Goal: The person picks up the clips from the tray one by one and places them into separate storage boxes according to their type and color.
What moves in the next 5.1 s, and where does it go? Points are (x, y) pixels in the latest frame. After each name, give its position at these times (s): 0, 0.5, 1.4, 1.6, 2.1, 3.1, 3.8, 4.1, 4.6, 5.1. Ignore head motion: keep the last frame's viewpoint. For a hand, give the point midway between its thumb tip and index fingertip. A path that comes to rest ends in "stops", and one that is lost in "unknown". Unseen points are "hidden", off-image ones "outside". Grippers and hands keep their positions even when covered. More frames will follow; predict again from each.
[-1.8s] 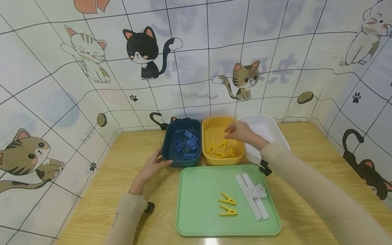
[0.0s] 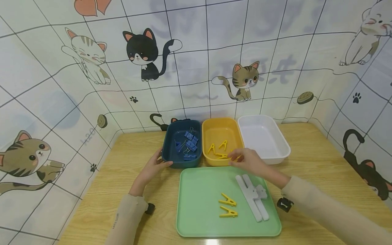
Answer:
yellow clothespin: (228, 201) (228, 201) (228, 201) (228, 201) (228, 200) (227, 197) (227, 186) (228, 181) (228, 172) (228, 164)
right hand: (231, 162) (232, 172) (229, 190) (229, 194) (228, 202) (226, 201) (227, 189) (227, 184) (229, 174) (231, 167)

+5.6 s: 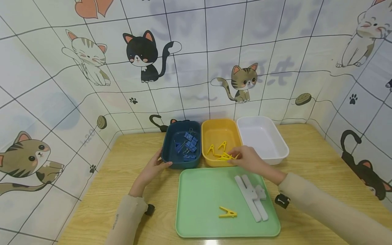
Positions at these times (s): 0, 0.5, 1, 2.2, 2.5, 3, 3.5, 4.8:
yellow clothespin: (227, 157) (226, 150) (226, 145) (224, 138) (224, 138) (224, 154) hidden hidden
right hand: (230, 159) (228, 152) (227, 146) (227, 139) (227, 139) (227, 139) (230, 143) (231, 167)

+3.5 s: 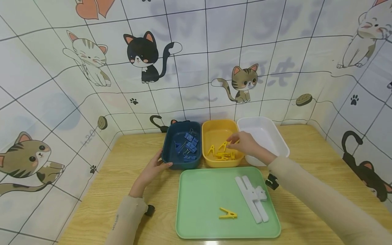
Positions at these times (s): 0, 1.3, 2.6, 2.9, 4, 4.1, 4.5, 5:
yellow clothespin: (229, 214) (229, 214) (229, 214) (229, 214) (228, 210) (227, 207) (227, 197) (227, 187)
right hand: (230, 144) (232, 168) (228, 201) (228, 210) (228, 213) (227, 210) (227, 200) (227, 190)

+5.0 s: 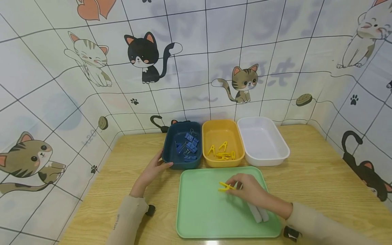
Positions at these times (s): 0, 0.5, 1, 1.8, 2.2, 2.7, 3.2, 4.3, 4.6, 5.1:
yellow clothespin: (227, 187) (227, 173) (227, 160) (226, 148) (225, 145) (225, 141) (226, 136) (224, 155) hidden hidden
right hand: (228, 190) (229, 176) (232, 163) (230, 149) (229, 145) (230, 142) (230, 138) (232, 139) (233, 144) (240, 154)

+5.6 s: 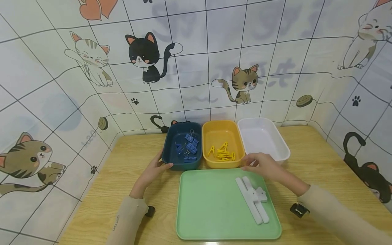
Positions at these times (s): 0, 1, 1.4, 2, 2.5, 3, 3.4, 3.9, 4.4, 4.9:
large white bag clip: (250, 199) (250, 199) (250, 200) (250, 200) (250, 197) (252, 193) (254, 186) (257, 175) (260, 162) (262, 154)
right hand: (244, 167) (252, 190) (253, 196) (253, 197) (254, 195) (255, 190) (258, 184) (261, 173) (265, 161) (268, 152)

